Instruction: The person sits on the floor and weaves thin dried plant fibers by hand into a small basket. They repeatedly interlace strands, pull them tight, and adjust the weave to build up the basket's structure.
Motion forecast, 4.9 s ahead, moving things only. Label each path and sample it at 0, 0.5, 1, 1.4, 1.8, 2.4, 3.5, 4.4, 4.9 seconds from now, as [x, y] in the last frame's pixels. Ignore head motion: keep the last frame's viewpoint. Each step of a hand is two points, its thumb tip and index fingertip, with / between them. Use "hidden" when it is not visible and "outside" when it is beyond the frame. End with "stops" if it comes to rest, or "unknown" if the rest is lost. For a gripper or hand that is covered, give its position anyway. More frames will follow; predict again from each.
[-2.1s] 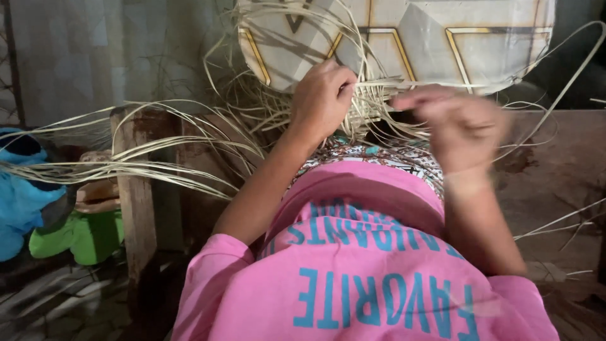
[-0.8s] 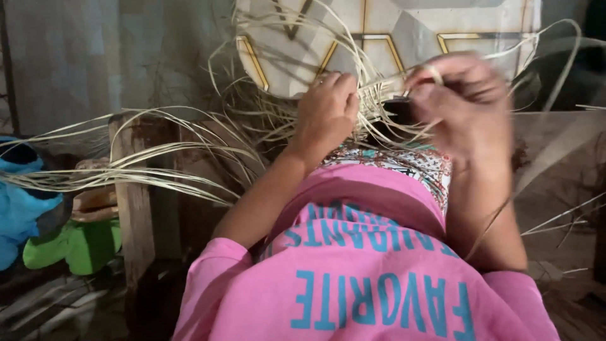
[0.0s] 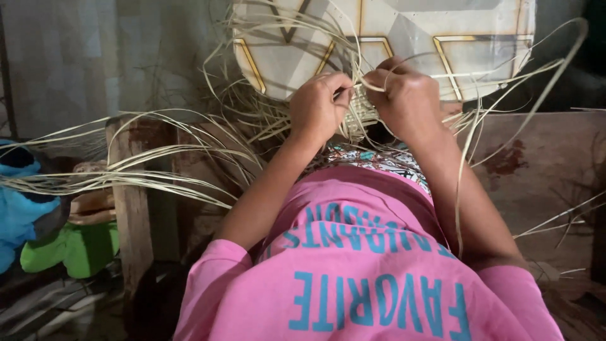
small partly woven straw basket with loose strands: [358, 112] [356, 112] [355, 112] [360, 109] [362, 106] [364, 110] [375, 107] stops
left hand: [343, 90]/[351, 95] [351, 87]/[354, 82] [354, 91]/[352, 88] [354, 90]/[351, 88] [353, 91]/[350, 89] [359, 96]/[350, 96] [361, 95]/[361, 94] [374, 99]/[372, 96] [373, 84]/[372, 85]
right hand: [373, 85]/[363, 80] [357, 83]/[356, 78] [365, 97]/[363, 90] [381, 98]/[381, 93] [413, 83]/[416, 81] [385, 77]/[384, 75] [394, 83]/[396, 67] [373, 73]/[378, 72] [387, 85]/[388, 70]

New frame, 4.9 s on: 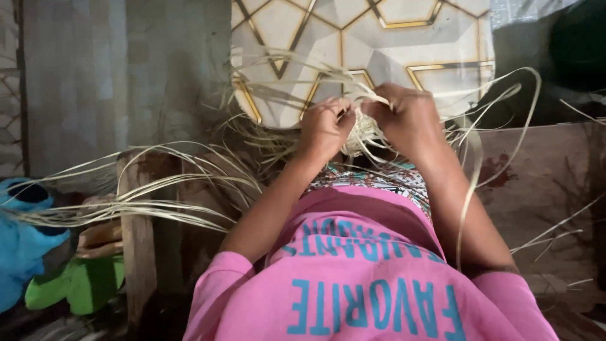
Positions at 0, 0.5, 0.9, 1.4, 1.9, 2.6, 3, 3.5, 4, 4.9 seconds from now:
left hand: [356, 111]/[354, 112] [357, 109]/[354, 108] [350, 108]/[345, 104] [356, 112]/[351, 108] [350, 112]/[347, 104] [347, 117]/[347, 116] [355, 113]/[346, 111] [354, 114]/[343, 116] [355, 116]/[349, 109] [350, 112]/[347, 110]
right hand: [366, 111]/[367, 99] [387, 107]/[392, 100] [384, 105]/[387, 97] [374, 101]/[373, 95] [361, 119]/[366, 109] [377, 107]/[379, 92] [378, 103]/[378, 93] [362, 103]/[363, 100] [360, 107]/[365, 100] [361, 129]/[371, 118]

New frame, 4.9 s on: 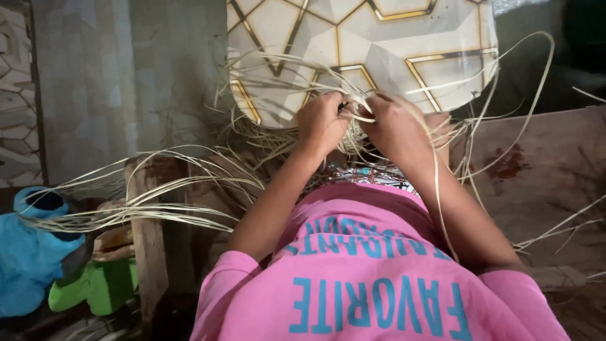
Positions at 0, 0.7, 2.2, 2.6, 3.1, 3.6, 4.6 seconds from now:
small partly woven straw basket with loose strands: [353, 127] [357, 125] [356, 122] [358, 120] [355, 124] [362, 127] [364, 120]
left hand: [350, 107]/[347, 104] [353, 107]/[353, 103] [356, 100]/[349, 107] [366, 97]/[362, 96] [355, 99]/[348, 101] [358, 117]/[361, 104] [367, 103]/[357, 99]
right hand: [361, 123]/[371, 112] [365, 111]/[361, 110] [364, 128]/[365, 103] [375, 107]/[382, 101] [367, 107]/[376, 99] [364, 123]/[368, 120] [371, 97]/[379, 98]

